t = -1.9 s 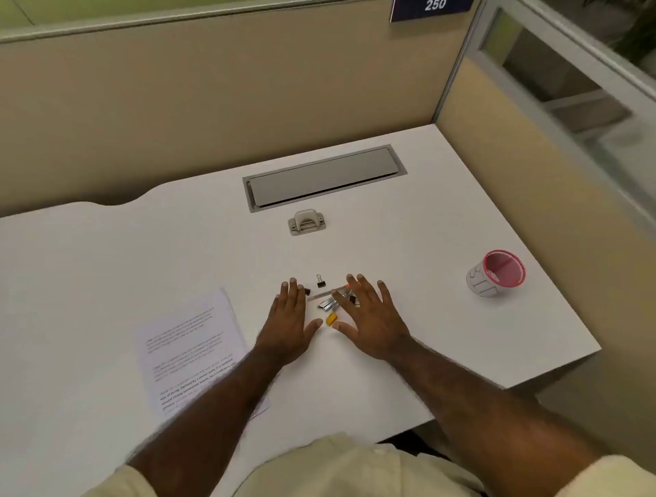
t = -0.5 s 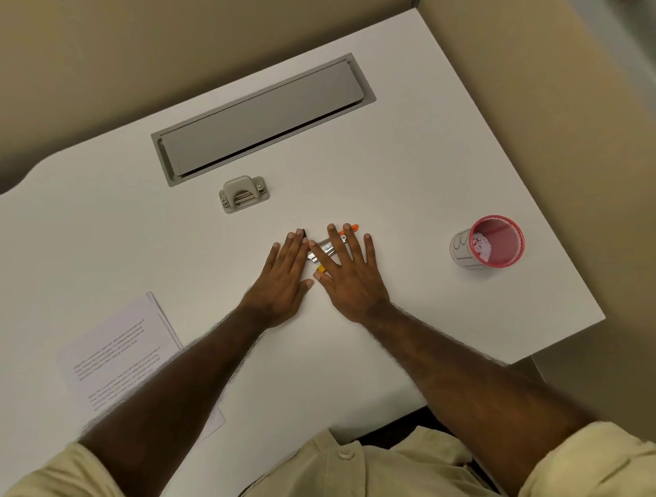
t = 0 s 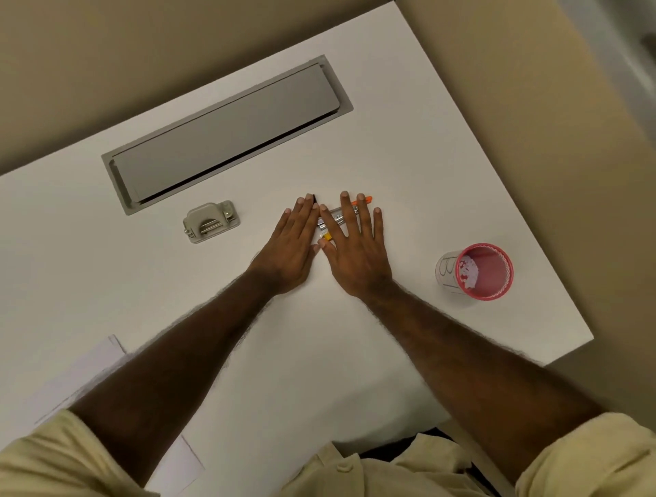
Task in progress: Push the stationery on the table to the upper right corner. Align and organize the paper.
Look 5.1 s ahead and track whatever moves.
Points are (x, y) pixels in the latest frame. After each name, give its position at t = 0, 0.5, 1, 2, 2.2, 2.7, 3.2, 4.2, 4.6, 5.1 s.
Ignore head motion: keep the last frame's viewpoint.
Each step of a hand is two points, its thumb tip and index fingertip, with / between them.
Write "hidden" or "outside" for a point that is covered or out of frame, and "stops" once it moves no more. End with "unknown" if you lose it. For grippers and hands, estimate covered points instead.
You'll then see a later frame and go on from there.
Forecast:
pile of stationery (binder clips, stapler, orange-tipped pen): (333, 218) (364, 157) (371, 137) (365, 142) stops
stack of printed white paper: (97, 384) (97, 384) (97, 384) (97, 384) (97, 384) (97, 384) (97, 384) (140, 406) stops
left hand: (318, 241)/(313, 204) (348, 175)/(347, 138) (358, 155)/(354, 118) (274, 276)/(256, 237) (241, 319)/(216, 283) (161, 409)/(125, 380) (94, 475)/(49, 470) (122, 478)/(87, 464) stops
right hand: (319, 242)/(330, 204) (344, 176)/(362, 141) (350, 156)/(369, 119) (283, 272)/(300, 228) (251, 312)/(264, 269) (175, 403)/(187, 355) (143, 444)/(157, 393) (122, 443)/(158, 403) (129, 439)/(155, 411) (136, 437)/(151, 415)

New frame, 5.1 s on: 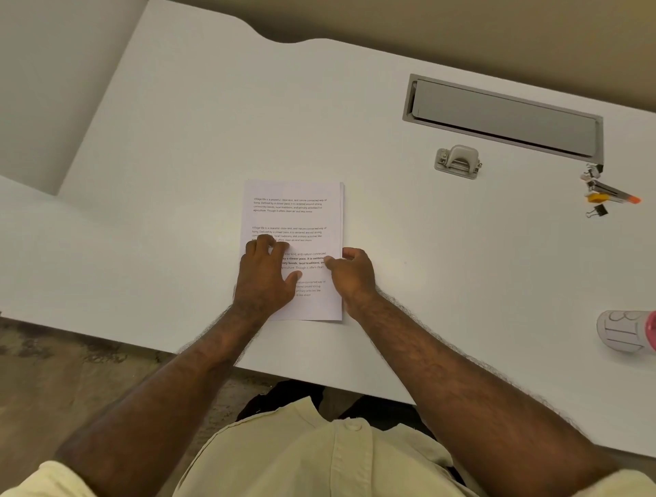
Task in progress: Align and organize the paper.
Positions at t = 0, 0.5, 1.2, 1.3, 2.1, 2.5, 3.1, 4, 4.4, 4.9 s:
stack of printed white paper: (292, 249) (307, 250) (365, 243) (374, 242) (399, 250) (400, 256) (398, 269) (452, 234) (446, 240) (438, 253)
left hand: (297, 277)/(282, 250) (302, 266)/(284, 245) (336, 229)/(316, 223) (343, 226)/(323, 223) (379, 243)/(379, 238) (378, 242)/(377, 237) (384, 252)/(383, 245) (410, 256)/(412, 244) (422, 264)/(412, 245) (409, 266)/(400, 249)
right hand: (328, 257)/(339, 253) (347, 267)/(346, 263) (404, 273)/(404, 266) (413, 274)/(414, 267) (441, 283)/(441, 275) (439, 289)/(440, 281) (434, 294)/(434, 286) (457, 278)/(459, 264) (452, 280)/(454, 266) (510, 267)/(498, 266)

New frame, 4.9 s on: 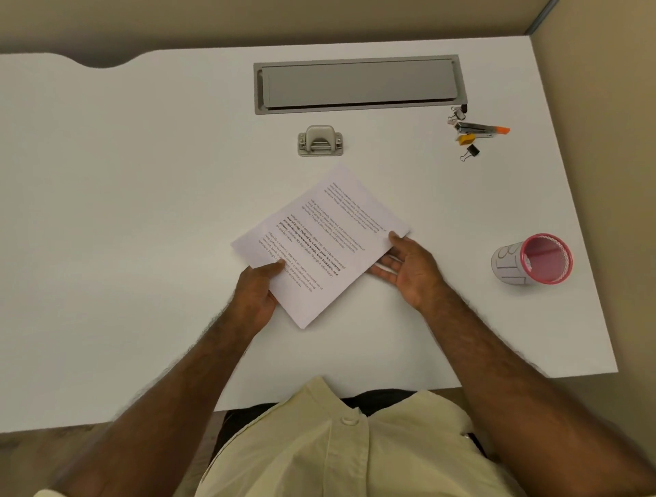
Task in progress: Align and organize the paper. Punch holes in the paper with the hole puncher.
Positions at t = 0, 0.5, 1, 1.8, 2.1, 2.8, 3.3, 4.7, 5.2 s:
stack of printed white paper: (322, 241) (329, 246) (327, 250) (328, 254) (331, 257) (329, 245) (327, 237) (318, 194) (320, 186)
left hand: (286, 265)/(280, 249) (288, 262)/(285, 250) (282, 252)/(282, 247) (270, 265)/(275, 258) (274, 267)/(277, 257) (270, 252)/(274, 242) (269, 237)/(273, 229) (312, 114)/(315, 119) (310, 114)/(315, 119)
right hand: (386, 237)/(381, 237) (401, 221)/(393, 220) (393, 236)/(394, 230) (402, 242)/(396, 233) (396, 244)/(397, 243) (409, 240)/(388, 248) (368, 271)/(365, 264) (350, 233)/(348, 228) (352, 224)/(352, 218)

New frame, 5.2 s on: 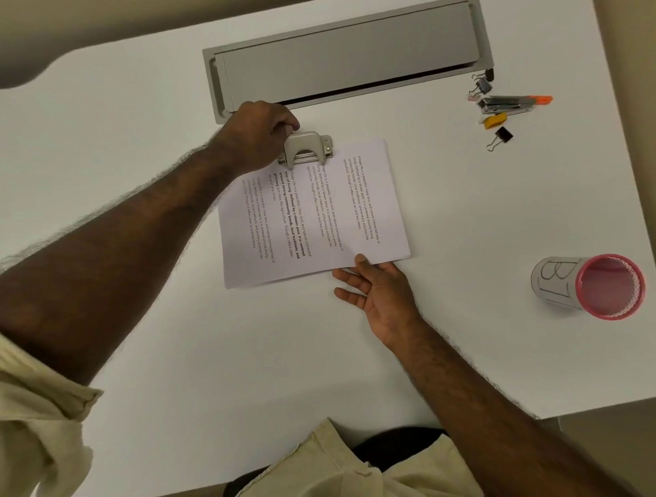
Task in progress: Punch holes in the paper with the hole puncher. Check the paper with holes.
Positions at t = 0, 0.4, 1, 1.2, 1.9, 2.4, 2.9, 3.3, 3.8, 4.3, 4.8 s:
stack of printed white paper: (312, 212) (313, 213) (316, 214) (315, 214) (312, 214) (316, 219) (331, 245) (325, 284) (335, 282) (287, 285) (276, 304)
left hand: (285, 126)/(292, 127) (309, 106)/(302, 115) (339, 165)/(314, 118) (338, 177)/(311, 123) (331, 170)/(310, 122) (298, 159)/(304, 110) (282, 175)/(281, 161) (288, 217)/(293, 214) (256, 252)/(260, 256) (197, 294)/(198, 286) (195, 328)/(193, 322)
right hand: (357, 257)/(356, 247) (357, 257)/(354, 249) (357, 256)/(355, 247) (357, 256)/(355, 247) (357, 255)/(357, 245) (361, 263)/(360, 252) (386, 283)/(379, 275) (397, 305)/(392, 305) (422, 293)/(411, 284) (394, 282)/(380, 277) (372, 295)/(362, 292)

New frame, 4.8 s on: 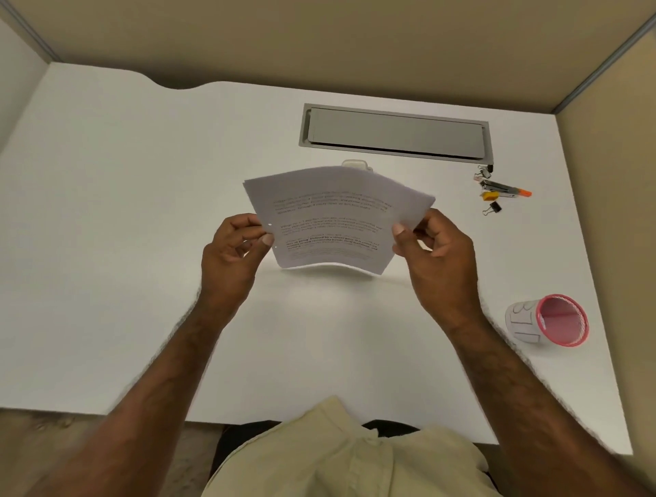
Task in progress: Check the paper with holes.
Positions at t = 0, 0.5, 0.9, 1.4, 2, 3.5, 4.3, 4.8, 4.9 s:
stack of printed white paper: (336, 219) (333, 227) (336, 225) (347, 221) (351, 219) (307, 229) (191, 260) (184, 257) (183, 257)
left hand: (269, 233)/(271, 227) (273, 242)/(274, 237) (278, 240)/(279, 234) (285, 231)/(287, 225) (292, 228)/(295, 220) (243, 219)/(248, 216) (127, 264)/(133, 263) (116, 256)/(122, 258) (106, 258)/(113, 258)
right hand: (399, 222)/(397, 209) (385, 237)/(385, 221) (385, 239)/(387, 226) (396, 239)/(396, 228) (400, 245)/(395, 232) (360, 231)/(355, 215) (223, 252)/(225, 240) (216, 247)/(222, 238) (218, 245)/(225, 237)

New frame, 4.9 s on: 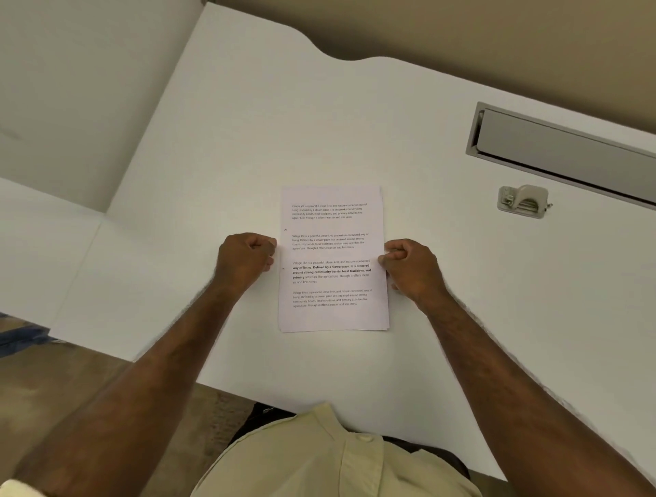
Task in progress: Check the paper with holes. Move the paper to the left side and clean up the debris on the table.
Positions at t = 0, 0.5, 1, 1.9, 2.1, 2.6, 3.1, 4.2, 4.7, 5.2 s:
left hand: (267, 248)/(274, 249) (285, 311)/(273, 298) (290, 342)/(272, 309) (290, 333)/(275, 310) (289, 333)/(274, 313) (292, 328)/(277, 311) (389, 339)/(382, 313) (460, 343)/(442, 301) (460, 343)/(443, 303) (446, 343)/(441, 311)
right hand: (381, 258)/(385, 249) (389, 289)/(393, 282) (392, 302)/(392, 293) (393, 306)/(392, 299) (389, 306)/(386, 299) (401, 304)/(399, 297) (491, 326)/(508, 313) (487, 298)/(513, 258) (471, 333)/(483, 291) (460, 364)/(476, 322)

